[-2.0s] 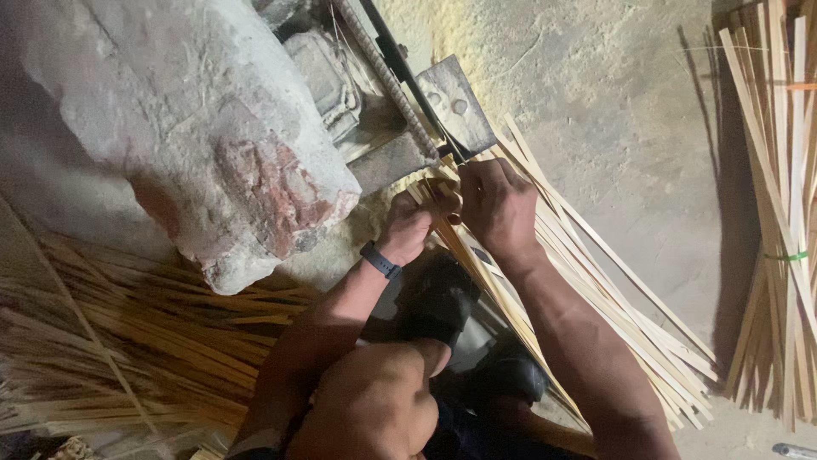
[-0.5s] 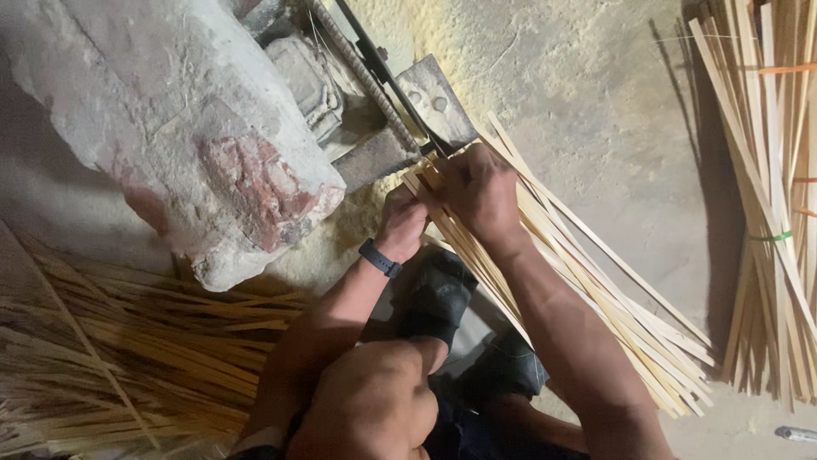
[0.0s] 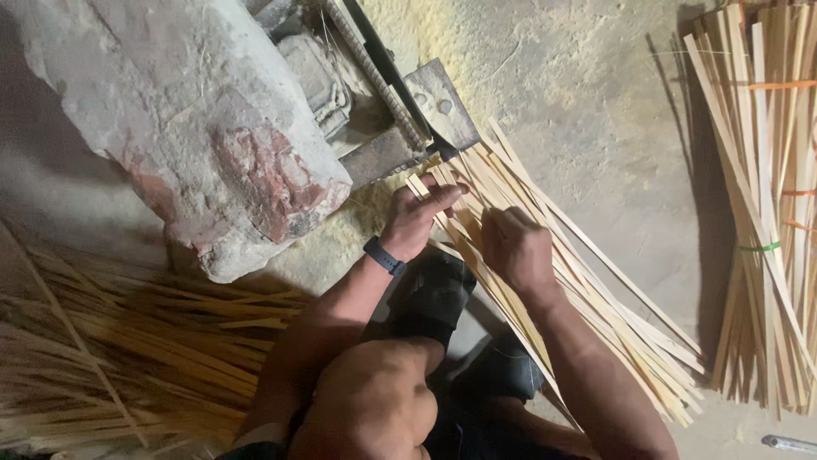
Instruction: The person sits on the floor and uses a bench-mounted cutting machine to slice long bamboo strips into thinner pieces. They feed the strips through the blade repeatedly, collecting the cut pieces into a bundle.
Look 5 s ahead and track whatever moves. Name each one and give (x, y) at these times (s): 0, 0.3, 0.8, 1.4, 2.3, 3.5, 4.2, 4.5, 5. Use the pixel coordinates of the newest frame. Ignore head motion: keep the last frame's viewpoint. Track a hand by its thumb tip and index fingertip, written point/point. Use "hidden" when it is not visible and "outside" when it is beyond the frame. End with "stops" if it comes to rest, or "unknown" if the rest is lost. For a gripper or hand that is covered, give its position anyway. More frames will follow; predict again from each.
left hand: (453, 195)/(459, 191) (441, 191)/(447, 189) (430, 195)/(438, 186) (451, 190)/(453, 186) (457, 190)/(455, 183) (450, 207)/(458, 198) (451, 203)/(457, 187) (448, 200)/(451, 186) (446, 196)/(448, 182)
right hand: (484, 216)/(484, 219) (486, 210)/(485, 204) (455, 162)/(484, 165) (491, 233)/(503, 219) (480, 231)/(486, 217) (459, 180)/(463, 177) (484, 196)/(480, 186) (471, 181)/(467, 177) (487, 199)/(484, 184)

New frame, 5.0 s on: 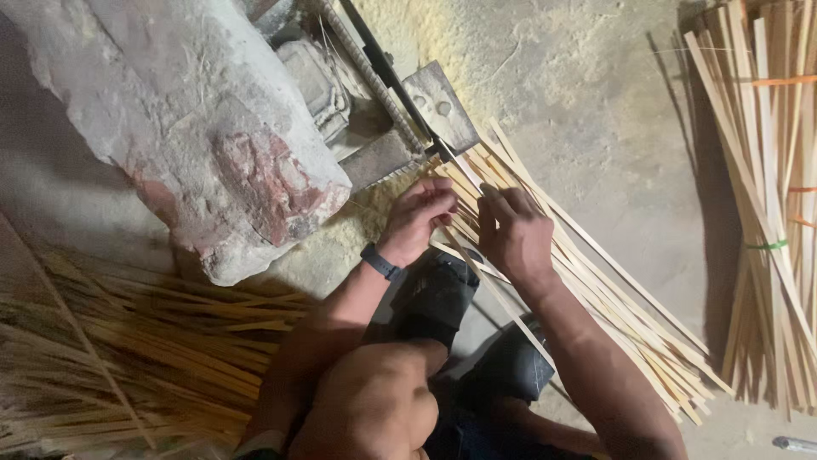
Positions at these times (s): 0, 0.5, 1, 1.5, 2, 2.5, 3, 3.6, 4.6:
bundle of bamboo strips: (587, 287) (587, 287) (587, 287) (587, 287) (587, 287) (603, 276) (644, 301) (655, 344) outside
small handful of bamboo strips: (492, 287) (488, 299) (486, 249) (495, 233) hidden hidden hidden hidden hidden
left hand: (446, 199)/(448, 186) (458, 262)/(469, 255) (453, 211)/(455, 206) (437, 198)/(443, 192) (486, 236)/(486, 221) (543, 243)/(581, 227) (535, 249)/(566, 225) (524, 262)/(551, 255) (708, 250)/(771, 143)
right hand: (486, 202)/(482, 187) (470, 190)/(467, 176) (495, 233)/(506, 211) (457, 178)/(463, 186) (519, 292)/(574, 216) (540, 284)/(599, 240) (618, 324)/(587, 314) (651, 339)/(638, 329) unknown

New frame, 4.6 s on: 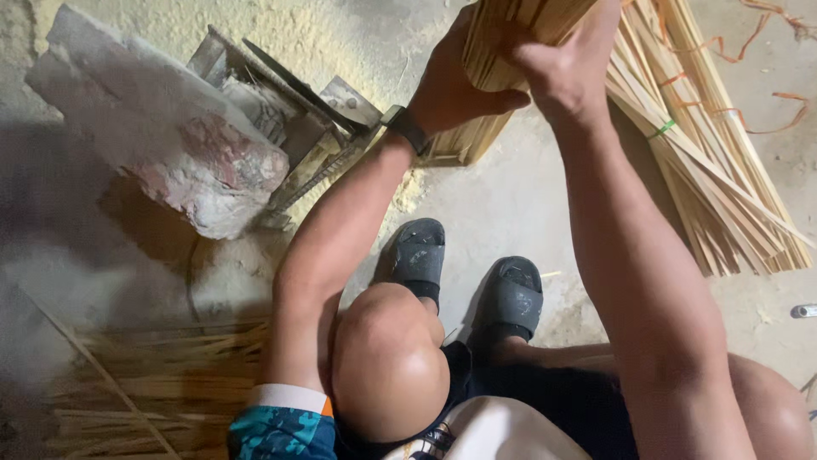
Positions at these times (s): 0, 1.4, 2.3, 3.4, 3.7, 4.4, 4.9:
bundle of bamboo strips: (511, 57) (424, 209) (387, 156) (391, 175) (389, 170) (397, 161) (393, 167)
left hand: (523, 101)/(506, 16) (396, 174)/(401, 161) (381, 186)/(388, 179) (379, 188)/(389, 187) (380, 188)/(389, 186) (377, 186)/(389, 181) (385, 182)/(393, 181)

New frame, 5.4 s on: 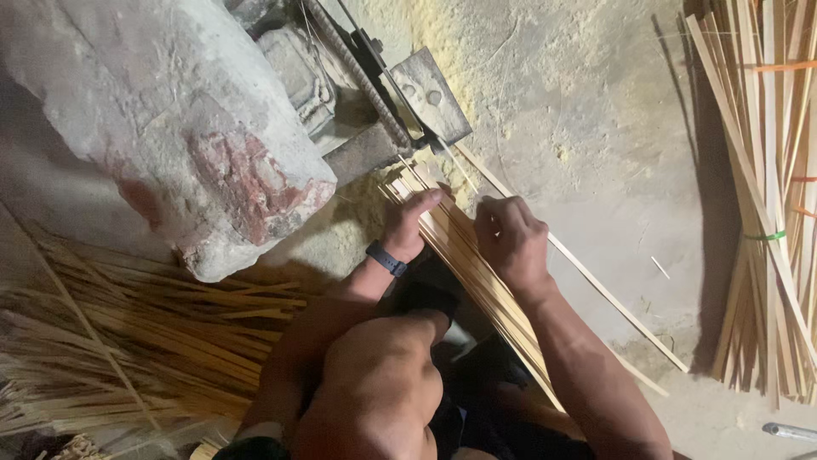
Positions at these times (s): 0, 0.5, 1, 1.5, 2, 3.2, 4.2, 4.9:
right hand: (481, 205)/(483, 204) (463, 193)/(467, 192) (468, 184)/(473, 194) (489, 207)/(487, 197) (485, 216)/(484, 211) (450, 189)/(457, 180) (447, 176)/(450, 177) (452, 184)/(455, 178)

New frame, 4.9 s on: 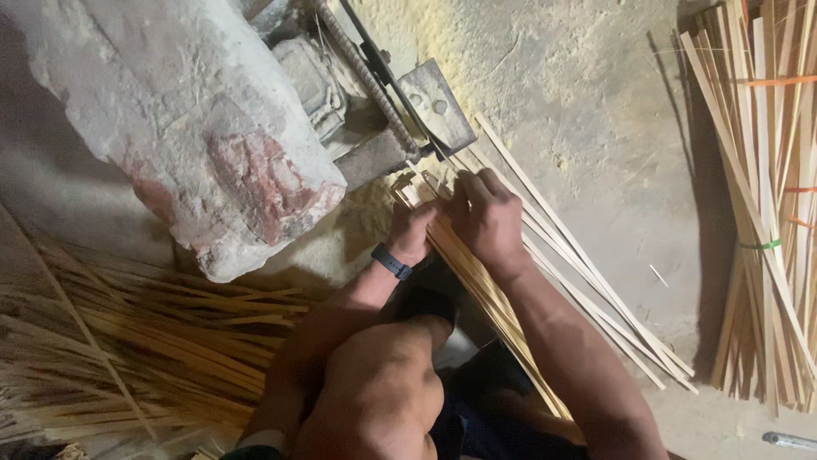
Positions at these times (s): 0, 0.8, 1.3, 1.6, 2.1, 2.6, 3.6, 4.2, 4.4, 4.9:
right hand: (457, 190)/(460, 184) (487, 226)/(489, 221) (449, 169)/(451, 174) (483, 208)/(493, 203) (464, 188)/(463, 191) (487, 228)/(482, 216) (484, 208)/(480, 205) (495, 233)/(497, 218) (488, 229)/(488, 229) (462, 192)/(464, 194)

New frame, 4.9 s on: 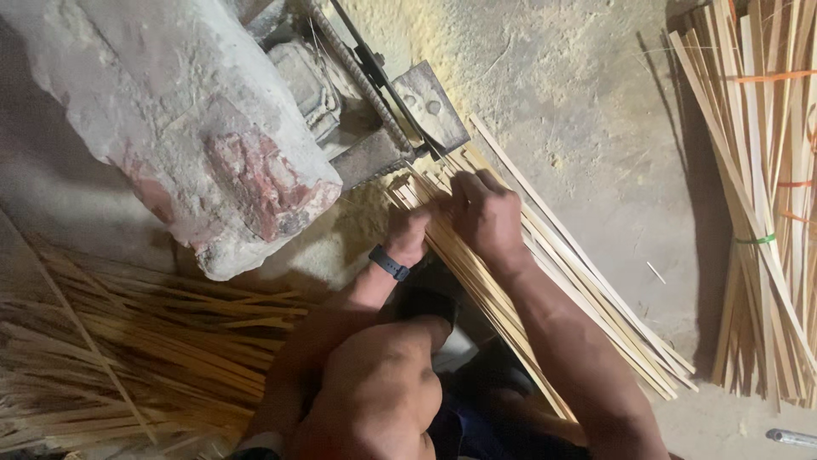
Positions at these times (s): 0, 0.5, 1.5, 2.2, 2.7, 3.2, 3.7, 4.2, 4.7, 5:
right hand: (459, 193)/(460, 194) (486, 237)/(480, 228) (484, 227)/(490, 212) (485, 211)/(481, 208) (467, 202)/(465, 197) (486, 233)/(486, 220) (473, 200)/(473, 202) (492, 222)/(494, 203) (452, 185)/(455, 182) (495, 219)/(493, 202)

